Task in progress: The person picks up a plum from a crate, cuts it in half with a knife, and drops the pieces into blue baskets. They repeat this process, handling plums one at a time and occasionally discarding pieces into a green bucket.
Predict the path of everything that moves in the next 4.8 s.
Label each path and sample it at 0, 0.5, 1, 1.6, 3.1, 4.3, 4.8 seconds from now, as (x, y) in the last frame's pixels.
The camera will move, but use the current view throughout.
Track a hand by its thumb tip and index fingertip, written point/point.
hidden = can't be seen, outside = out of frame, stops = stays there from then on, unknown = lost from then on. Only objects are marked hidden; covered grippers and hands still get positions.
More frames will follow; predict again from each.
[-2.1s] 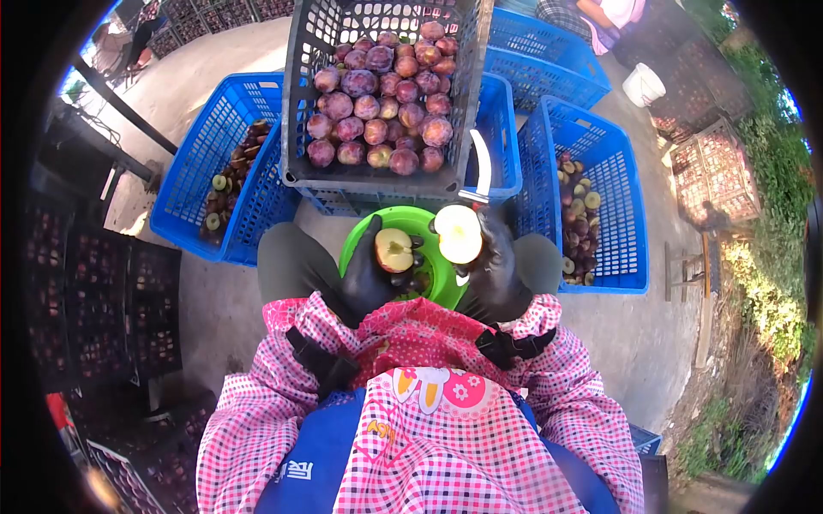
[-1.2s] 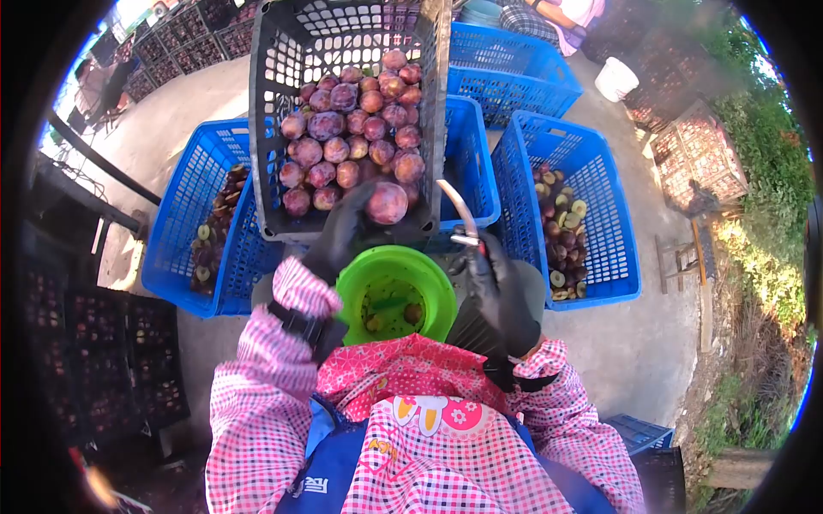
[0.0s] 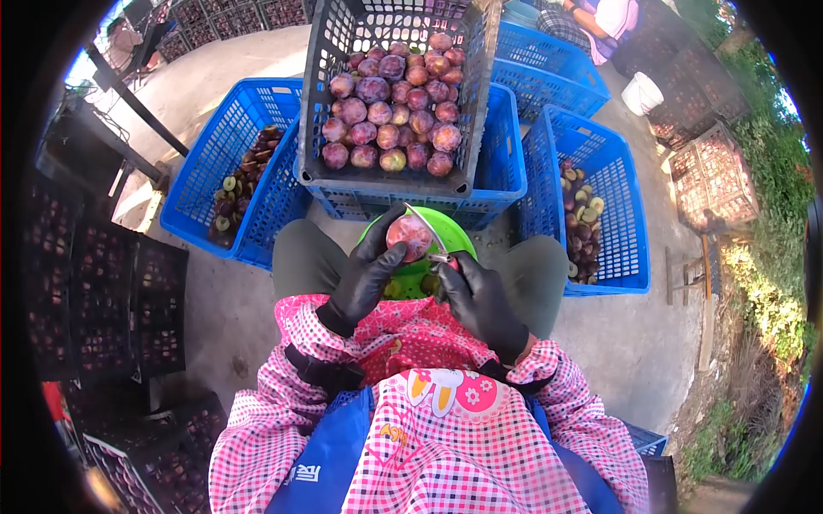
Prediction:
curved knife with red handle: (438, 247) (423, 255) (429, 260) (432, 261) (412, 306) (549, 183) (479, 153)
large purple plum: (372, 89) (372, 89) (372, 89) (372, 89) (372, 89) (372, 89) (412, 162)
left hand: (399, 240)/(405, 212) (400, 244)/(403, 221) (388, 226)/(421, 224) (406, 237)/(421, 221) (429, 303)/(440, 296) (382, 104)/(370, 73) (385, 141)/(418, 145)
right hand: (440, 274)/(443, 270) (427, 279)/(437, 276) (422, 276)/(432, 273) (426, 278)/(433, 273) (424, 300)/(430, 260) (539, 205)/(542, 198) (473, 168)/(459, 165)

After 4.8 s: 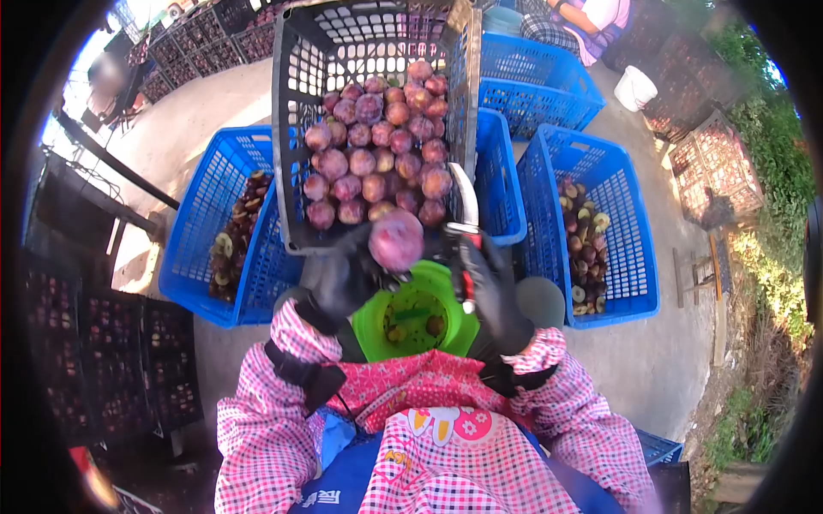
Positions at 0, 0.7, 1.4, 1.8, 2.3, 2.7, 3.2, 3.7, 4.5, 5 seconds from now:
curved knife with red handle: (468, 221) (409, 331) (425, 336) (412, 347) (417, 342) (426, 337) (432, 354) (432, 344) (455, 351) (483, 335)
large purple plum: (396, 240) (392, 348) (389, 331) (392, 327) (399, 333) (406, 324) (413, 330) (409, 323) (422, 328) (419, 328)
left hand: (362, 223)/(400, 219) (368, 341)/(411, 324) (386, 341)/(389, 303) (391, 338)/(388, 305) (408, 344)/(394, 308) (404, 337)/(407, 304) (418, 352)/(405, 305) (395, 337)/(411, 300) (442, 359)/(410, 299) (436, 346)/(399, 300)
right hand: (463, 242)/(448, 235) (420, 361)/(431, 352) (433, 366)/(433, 355) (417, 367)/(429, 359) (413, 360)/(425, 354) (418, 358)/(430, 349) (422, 367)/(431, 354) (421, 360)/(431, 351) (457, 369)/(448, 381) (485, 367)/(468, 369)

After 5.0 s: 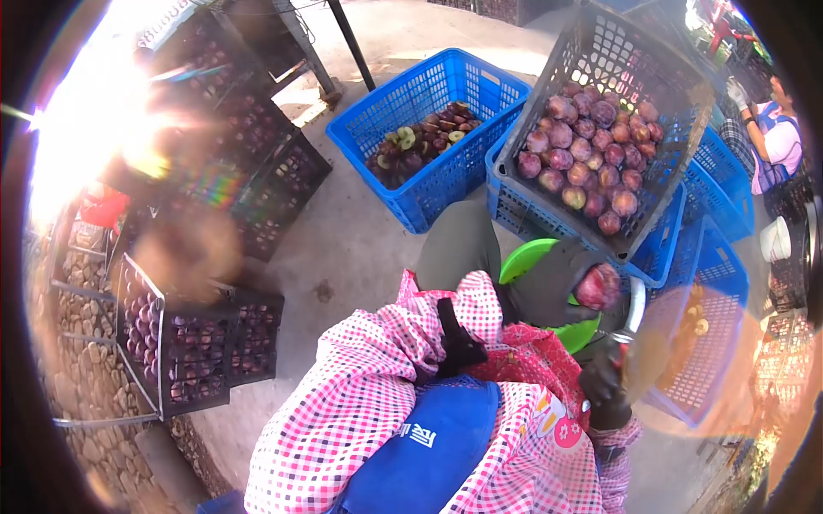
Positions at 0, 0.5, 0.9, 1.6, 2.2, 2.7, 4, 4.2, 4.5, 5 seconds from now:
curved knife with red handle: (630, 324) (634, 299) (612, 314) (615, 286) (650, 281) (588, 300) (594, 309) (627, 306) (612, 299) (591, 300)
large purple plum: (598, 287) (604, 315) (580, 326) (586, 303) (584, 280) (583, 279) (563, 226) (576, 240) (589, 268) (586, 273)
left hand: (596, 311)/(601, 255) (595, 299)/(597, 297) (579, 318)/(593, 313) (581, 272)/(590, 293) (576, 252)/(592, 273) (572, 255)/(587, 265) (548, 215)/(571, 219) (563, 229)/(580, 233) (574, 255)/(595, 255) (582, 270)/(589, 257)
right hand: (617, 351)/(600, 347) (587, 319)/(618, 300) (579, 322)/(599, 293) (606, 285)/(611, 286) (634, 299)/(643, 296) (583, 319)/(587, 323) (589, 331)/(593, 337) (617, 328)/(613, 320) (602, 322)/(601, 325) (583, 320)/(588, 328)

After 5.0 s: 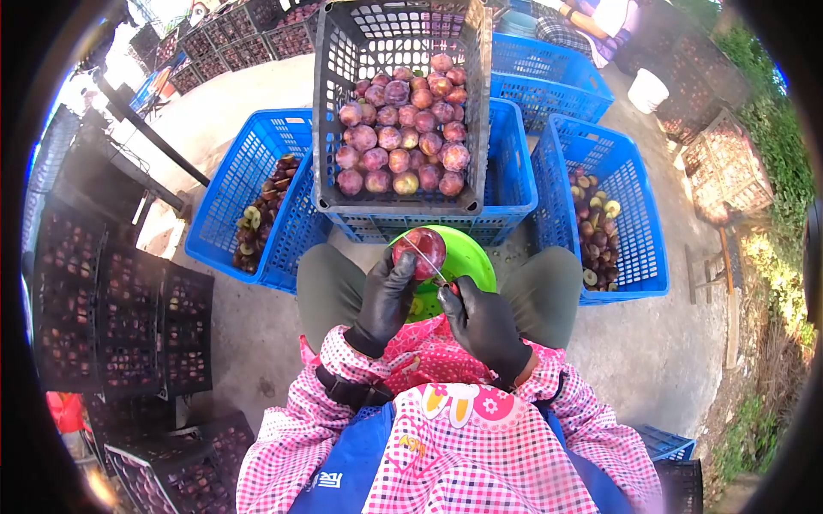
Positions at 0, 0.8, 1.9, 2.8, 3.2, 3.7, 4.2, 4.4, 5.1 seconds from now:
curved knife with red handle: (438, 274) (445, 279) (449, 284) (465, 235) (446, 252) (491, 196) (490, 217) (428, 265) (470, 248)
large purple plum: (419, 253) (430, 251) (432, 259) (439, 276) (437, 277) (426, 277) (425, 266) (422, 281) (428, 330)
left hand: (407, 255)/(420, 236) (413, 251)/(425, 228) (442, 277)/(427, 231) (420, 270)/(442, 261) (413, 254)/(444, 263) (404, 267)/(432, 252) (392, 246)/(436, 244) (397, 268)/(433, 256) (410, 273)/(446, 278)
right hand: (441, 297)/(455, 298) (441, 295)/(453, 294) (444, 299)/(453, 298) (430, 280)/(441, 252) (426, 285)/(440, 257) (495, 236)/(468, 224) (493, 244)/(465, 241) (432, 294)/(435, 270) (473, 276)/(461, 261)

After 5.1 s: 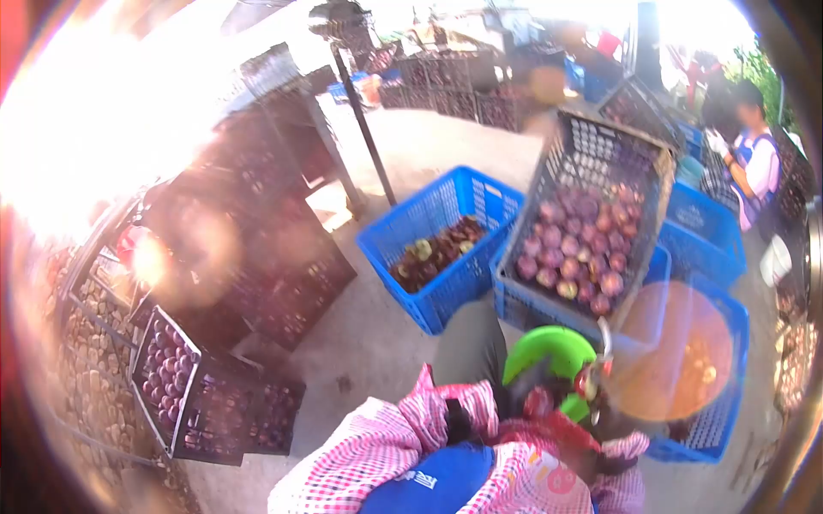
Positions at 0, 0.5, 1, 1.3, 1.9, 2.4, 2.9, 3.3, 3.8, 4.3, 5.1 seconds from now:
curved knife with red handle: (604, 353) (737, 358) (687, 338) (665, 336) (610, 341) (592, 371) (595, 364) (582, 370) (575, 373) stops
large purple plum: (539, 403) (484, 283) hidden hidden hidden hidden hidden hidden hidden hidden hidden
pinkish red plum: (557, 237) (557, 237) (560, 264) (561, 284) (563, 335) (567, 374) (565, 369) (567, 372) (568, 373) (569, 353) (579, 358)
left hand: (546, 357)/(569, 373) (476, 268)/(486, 271) (557, 243)/(550, 226) (559, 234)/(550, 225) (550, 310)/(577, 326) (547, 349)/(577, 368) (556, 353)/(575, 360) (554, 350)/(574, 363) (566, 362)/(573, 366) (563, 356)/(569, 341) (574, 355)/(579, 345)
right hand: (598, 374)/(593, 361) (725, 363)/(717, 361) (680, 350)/(672, 343) (657, 349)/(648, 343) (603, 364)/(595, 366) (578, 393)/(591, 381) (584, 387)/(587, 379) (576, 395)/(579, 389) (568, 392)/(575, 390) (569, 394)/(574, 386) (567, 387)/(572, 380)

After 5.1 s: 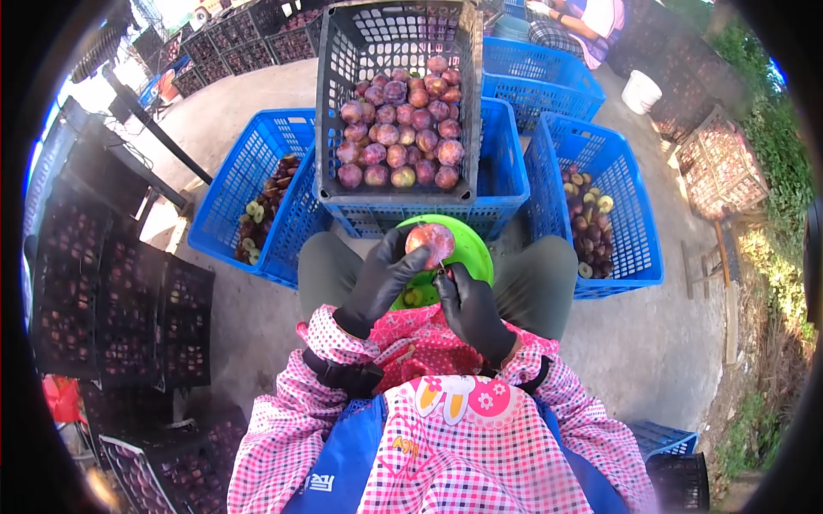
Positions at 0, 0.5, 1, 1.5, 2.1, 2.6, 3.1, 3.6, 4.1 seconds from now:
curved knife with red handle: (441, 265) (445, 245) (441, 252) (448, 253) (448, 240) (464, 225) (412, 296) (459, 230) (551, 169)
pinkish red plum: (430, 245) (433, 237) (429, 239) (435, 232) (437, 227) (445, 256) (440, 253) (436, 250) (325, 242)
left hand: (422, 246)/(428, 231) (440, 250)/(429, 215) (412, 236)/(436, 217) (433, 243)/(436, 218) (439, 235)/(430, 207) (423, 240)/(441, 238) (449, 285)/(465, 277) (420, 240)/(442, 240) (316, 194)/(330, 193)
right hand: (438, 282)/(440, 271) (446, 278)/(441, 280) (444, 277)/(439, 279) (443, 279)/(443, 275) (451, 268)/(447, 272) (429, 264)/(450, 242) (424, 303)/(435, 263) (451, 248)/(447, 234) (530, 203)/(534, 197)

